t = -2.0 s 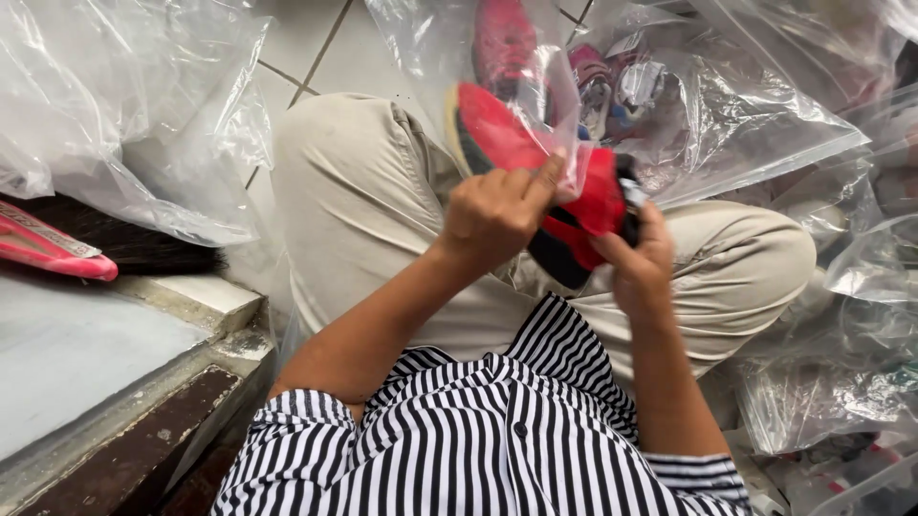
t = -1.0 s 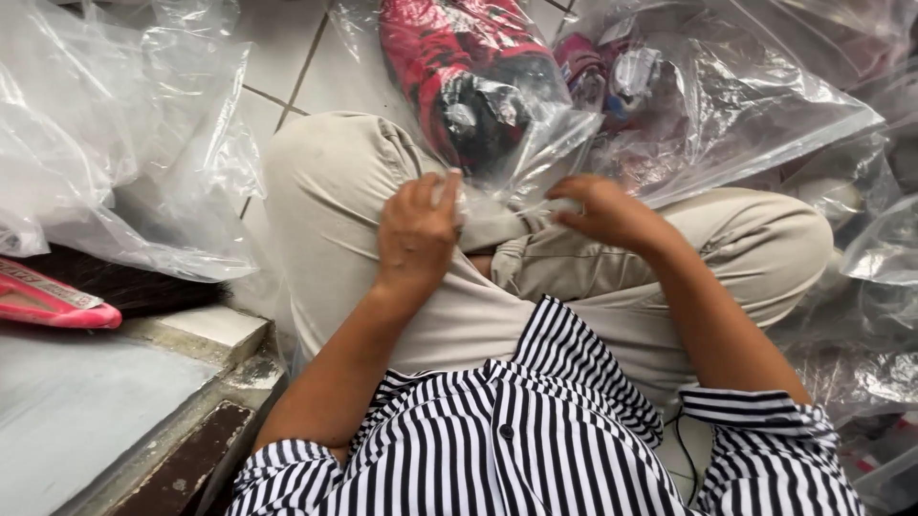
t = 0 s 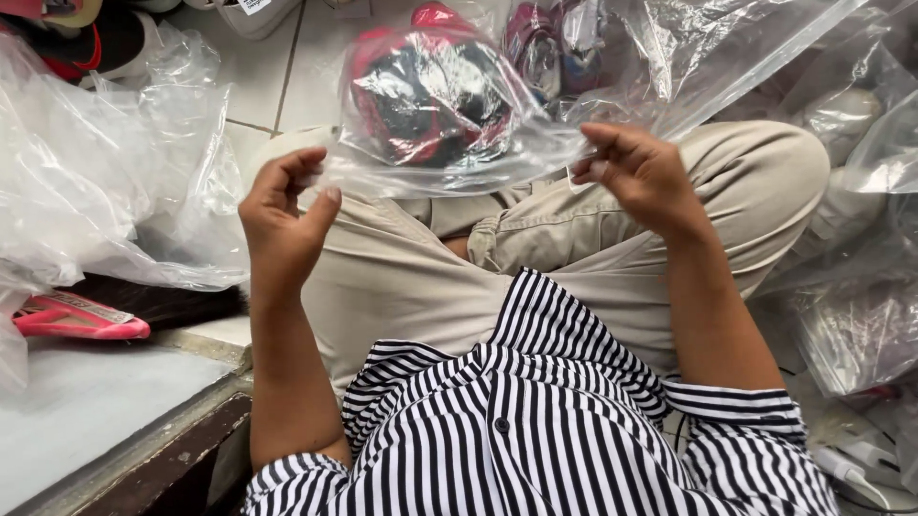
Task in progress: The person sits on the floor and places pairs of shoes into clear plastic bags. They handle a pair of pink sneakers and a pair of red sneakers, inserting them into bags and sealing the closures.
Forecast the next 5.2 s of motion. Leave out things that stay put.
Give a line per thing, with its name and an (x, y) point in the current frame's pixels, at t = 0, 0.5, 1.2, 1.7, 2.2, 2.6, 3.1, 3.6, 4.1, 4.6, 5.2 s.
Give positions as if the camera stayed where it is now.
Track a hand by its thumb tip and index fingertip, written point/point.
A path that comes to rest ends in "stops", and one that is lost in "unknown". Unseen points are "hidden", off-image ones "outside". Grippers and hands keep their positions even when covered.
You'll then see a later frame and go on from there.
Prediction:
red and black sneaker: (393, 100) (401, 101) (400, 92) (387, 80) (390, 65) (387, 72) stops
red and black sneaker: (462, 86) (473, 91) (473, 91) (454, 85) (460, 63) (456, 67) stops
clear plastic zip bag: (438, 109) (446, 110) (435, 92) (424, 86) stops
left hand: (330, 185)/(316, 153) (320, 181)/(332, 191) (306, 73)/(314, 98) (302, 54)/(310, 69) (498, 124)/(486, 109) (491, 122)/(481, 127) (496, 127)/(490, 127) (498, 131)/(492, 130) stops
right hand: (592, 165)/(585, 128) (601, 151)/(599, 147) (557, 83)/(551, 98) (522, 102)/(519, 109) (518, 118)/(517, 119) (524, 118)/(522, 124) (527, 120)/(531, 132) (529, 128)/(527, 132) (529, 127)/(528, 132) (531, 128)/(528, 129) (526, 133)/(522, 134)

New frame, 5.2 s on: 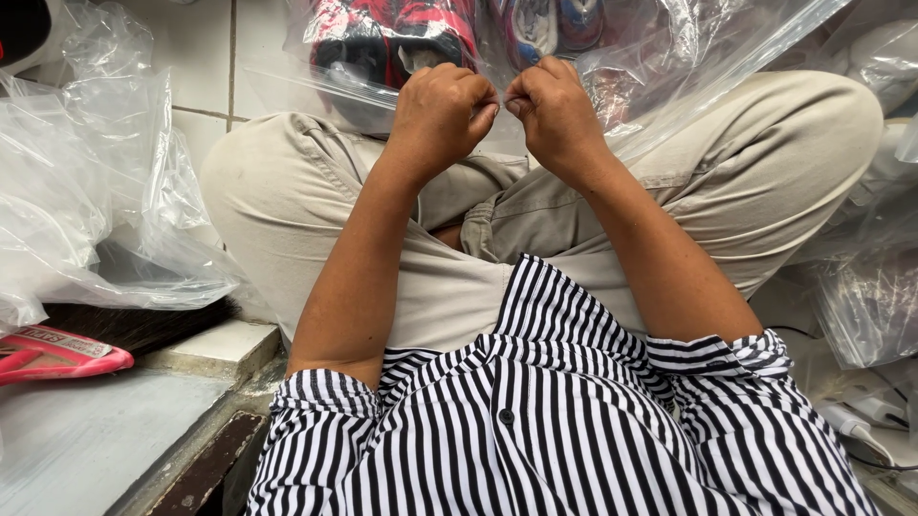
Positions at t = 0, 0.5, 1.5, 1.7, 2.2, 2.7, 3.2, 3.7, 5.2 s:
red and black sneaker: (350, 46) (350, 44) (349, 43) (350, 43) (370, 37) stops
red and black sneaker: (433, 32) (434, 30) (433, 30) (433, 30) (451, 26) stops
clear plastic zip bag: (390, 54) (390, 53) (389, 50) (389, 50) (410, 44) stops
left hand: (489, 104)/(482, 104) (489, 106)/(482, 95) (470, 108)/(459, 104) (471, 105)/(459, 105) (478, 94)/(469, 91) (482, 89)/(471, 96) (482, 90)/(472, 94) (483, 90)/(475, 93) (469, 92)/(461, 98)
right hand: (519, 102)/(514, 103) (521, 99)/(516, 100) (500, 96)/(498, 100) (501, 94)/(498, 99) (517, 75)/(517, 62) (505, 71)/(503, 83) (502, 70)/(502, 79) (513, 69)/(507, 87) (497, 79)/(494, 95)

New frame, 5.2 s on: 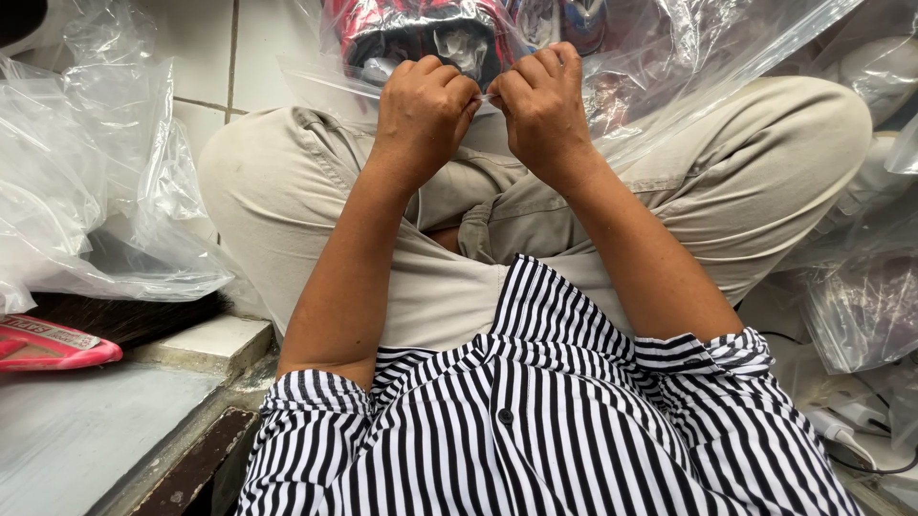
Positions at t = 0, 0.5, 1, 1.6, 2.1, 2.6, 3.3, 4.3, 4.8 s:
left hand: (475, 92)/(467, 99) (472, 87)/(461, 93) (478, 89)/(460, 99) (453, 88)/(443, 92) (447, 83)/(441, 91) (453, 86)/(448, 87) (454, 89)/(445, 98) (431, 85)/(421, 104) (405, 93)/(397, 93)
right hand: (503, 81)/(500, 96) (523, 64)/(518, 80) (484, 80)/(490, 94) (489, 82)/(489, 90) (489, 81)/(488, 93) (476, 92)/(479, 81) (484, 83)/(478, 90) (464, 83)/(455, 91) (458, 92)/(449, 86)

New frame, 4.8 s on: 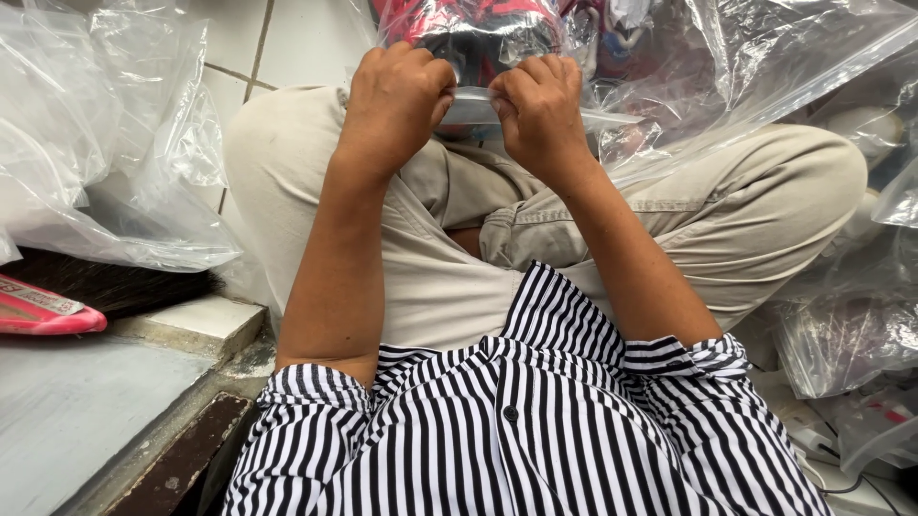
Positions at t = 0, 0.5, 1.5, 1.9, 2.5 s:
clear plastic zip bag: (473, 47) (468, 42) (465, 35) stops
left hand: (448, 92)/(441, 89) (449, 88)/(438, 101) (423, 93)/(418, 89) (427, 91)/(417, 93) (399, 96)/(391, 81)
right hand: (502, 97)/(495, 91) (487, 90)/(478, 96) (448, 89)/(447, 89) (459, 84)/(448, 87) (426, 99)/(426, 84)

